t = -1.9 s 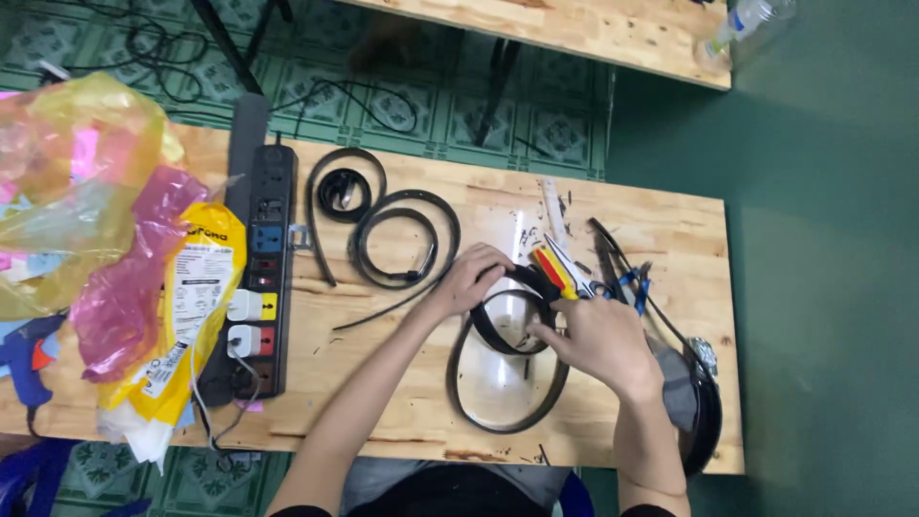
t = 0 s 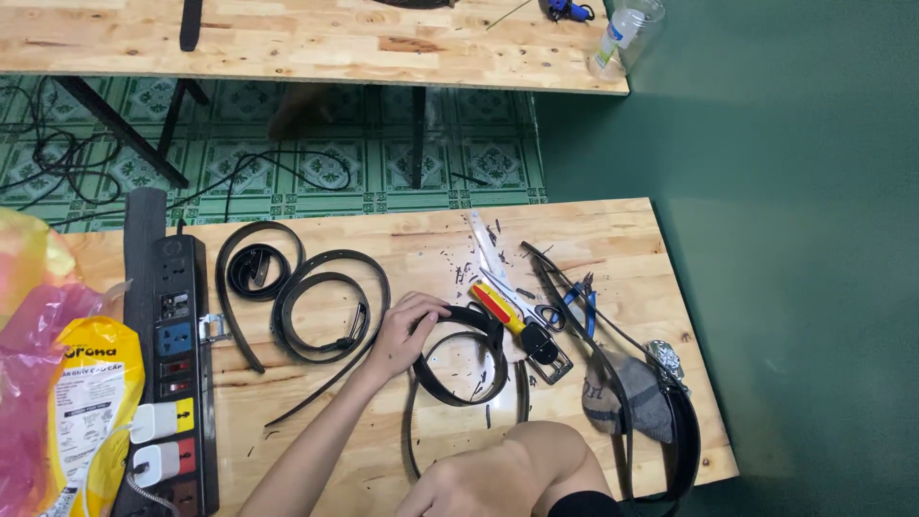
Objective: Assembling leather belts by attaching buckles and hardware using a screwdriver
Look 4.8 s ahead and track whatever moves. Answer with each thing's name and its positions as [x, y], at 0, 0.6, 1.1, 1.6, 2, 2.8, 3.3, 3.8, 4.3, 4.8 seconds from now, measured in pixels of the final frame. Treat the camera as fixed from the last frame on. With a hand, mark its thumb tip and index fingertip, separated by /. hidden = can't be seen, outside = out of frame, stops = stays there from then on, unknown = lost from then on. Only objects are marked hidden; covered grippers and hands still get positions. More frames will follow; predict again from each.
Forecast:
black leather belt strap without buckle: [461, 402] [459, 404] [459, 405] [441, 394] [456, 405] stops
left hand: [436, 312]/[449, 316] [437, 313]/[450, 315] [439, 316]/[448, 316] [436, 318]/[444, 298] [439, 318]/[442, 296] [436, 318]/[442, 315] [438, 318]/[445, 314] [437, 319]/[444, 315] [433, 321]/[438, 319] [427, 328]/[451, 318]
right hand: outside outside outside [436, 480]/[445, 427] [463, 327]/[468, 338] [484, 307]/[480, 329] stops

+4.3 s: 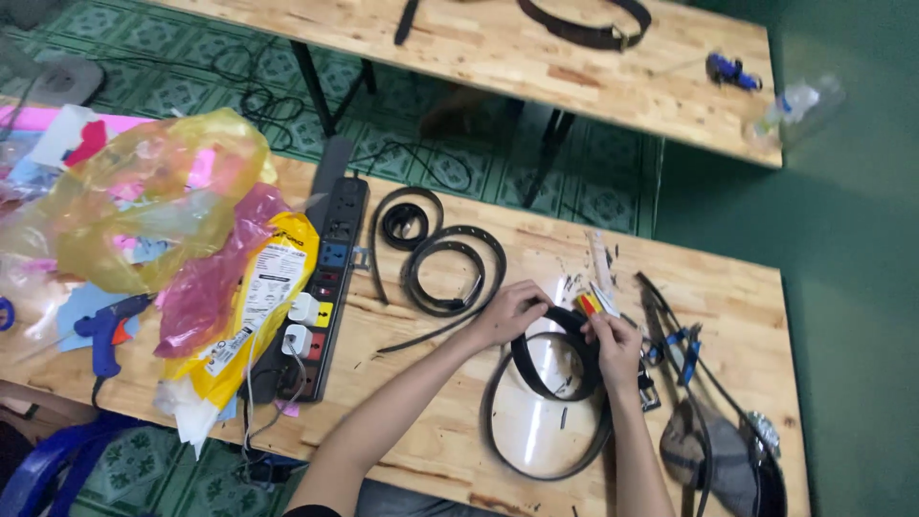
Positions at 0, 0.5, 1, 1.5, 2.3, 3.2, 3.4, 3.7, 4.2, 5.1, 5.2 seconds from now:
left hand: [548, 306]/[552, 306] [538, 313]/[562, 310] [530, 313]/[561, 312] [530, 310]/[555, 310] [527, 311]/[549, 293] [521, 310]/[550, 297] [521, 306]/[552, 293] [521, 307]/[552, 294] [521, 307]/[551, 294] [523, 315]/[555, 306] [522, 315]/[554, 306]
right hand: [597, 314]/[586, 329] [593, 313]/[585, 328] [591, 335]/[592, 326] [581, 334]/[586, 341] [585, 330]/[608, 318] [596, 328]/[612, 314] [623, 328]/[634, 309] [614, 325]/[621, 306] [600, 327]/[606, 313] [578, 327]/[587, 311] [578, 328]/[586, 312]

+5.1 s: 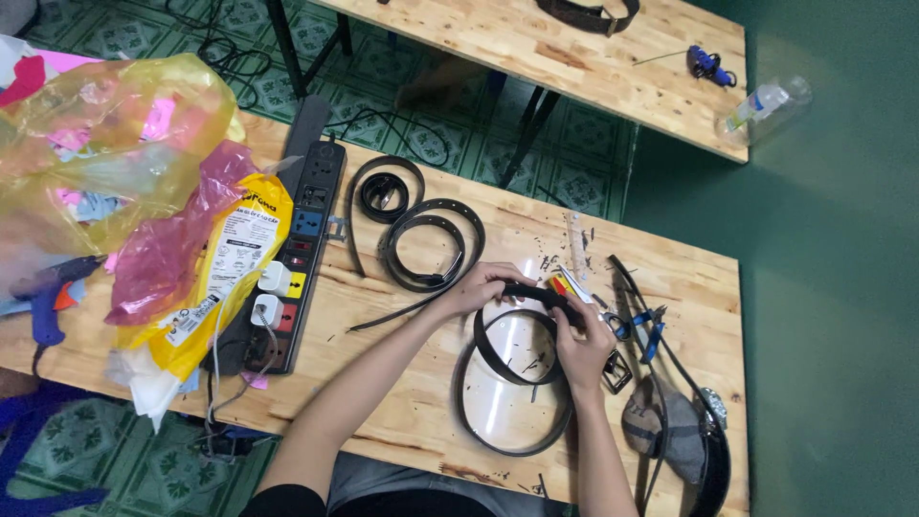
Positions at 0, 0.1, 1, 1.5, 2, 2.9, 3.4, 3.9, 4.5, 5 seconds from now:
left hand: [502, 293]/[534, 285] [501, 293]/[533, 285] [500, 291]/[533, 283] [500, 295]/[534, 284] [547, 314]/[554, 299] [521, 299]/[526, 290] [536, 303]/[542, 303] [520, 305]/[519, 304] stops
right hand: [556, 306]/[567, 291] [556, 307]/[566, 291] [555, 308]/[560, 293] [558, 307]/[562, 295] [558, 311]/[562, 302] [557, 310]/[558, 297] [546, 309]/[548, 302] [540, 311]/[540, 302] [536, 308]/[534, 299] [535, 308]/[536, 294]

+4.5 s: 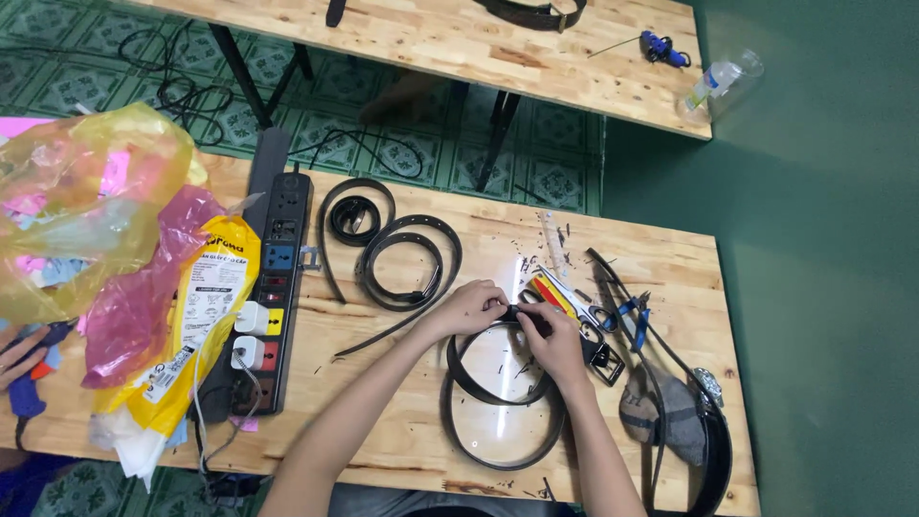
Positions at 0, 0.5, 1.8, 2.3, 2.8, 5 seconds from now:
left hand: [504, 309]/[503, 308] [504, 310]/[503, 309] [506, 316]/[502, 310] [505, 316]/[501, 310] [506, 313]/[501, 313] outside/[441, 457]
right hand: [518, 314]/[515, 305] [517, 314]/[517, 299] [521, 313]/[521, 304] [520, 314]/[519, 303] outside [672, 447]/[655, 429]

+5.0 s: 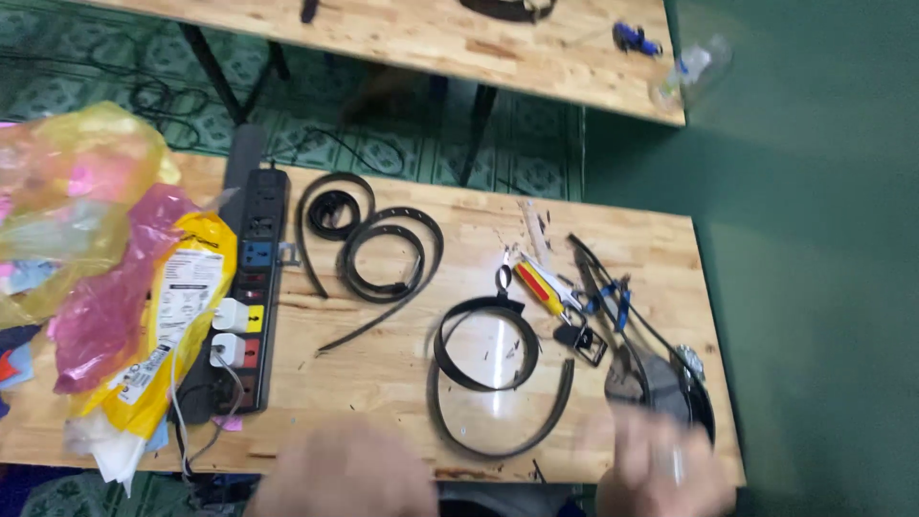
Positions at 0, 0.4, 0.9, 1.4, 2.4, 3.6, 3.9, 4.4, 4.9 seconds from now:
left hand: [380, 513]/[417, 449] [497, 306]/[500, 291] [496, 297]/[503, 286] [497, 295]/[497, 281] [496, 294]/[505, 286] [491, 277]/[500, 282] [497, 292]/[503, 293] [505, 313]/[504, 295] [504, 313]/[502, 292]
right hand: [653, 431]/[636, 414] [534, 294]/[545, 295] [525, 310]/[522, 289] [521, 295]/[519, 283] [534, 292]/[535, 315] [519, 298]/[515, 300] [517, 298]/[514, 300] [515, 299]/[511, 300] [513, 304]/[511, 288]

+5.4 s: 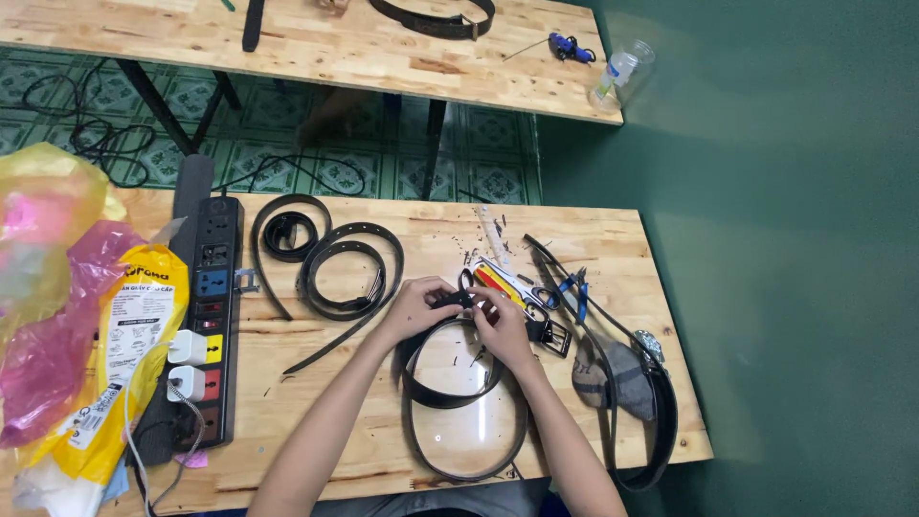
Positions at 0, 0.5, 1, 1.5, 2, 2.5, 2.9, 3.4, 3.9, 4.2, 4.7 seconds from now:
left hand: [462, 310]/[459, 295] [460, 308]/[457, 295] [458, 307]/[456, 296] [458, 304]/[456, 297] [449, 287]/[449, 280] [452, 286]/[452, 285] [452, 284]/[450, 283] [453, 291]/[452, 289] [447, 285]/[448, 286] [447, 292]/[448, 288] [446, 294]/[447, 287]
right hand: [476, 309]/[468, 290] [543, 235]/[539, 178] [321, 324]/[279, 350] [271, 350]/[176, 450] [452, 291]/[443, 279] [511, 304]/[505, 296] [535, 371]/[544, 366] [538, 396]/[546, 361] [502, 325]/[505, 309] [482, 307]/[476, 298] [479, 284]/[475, 281]

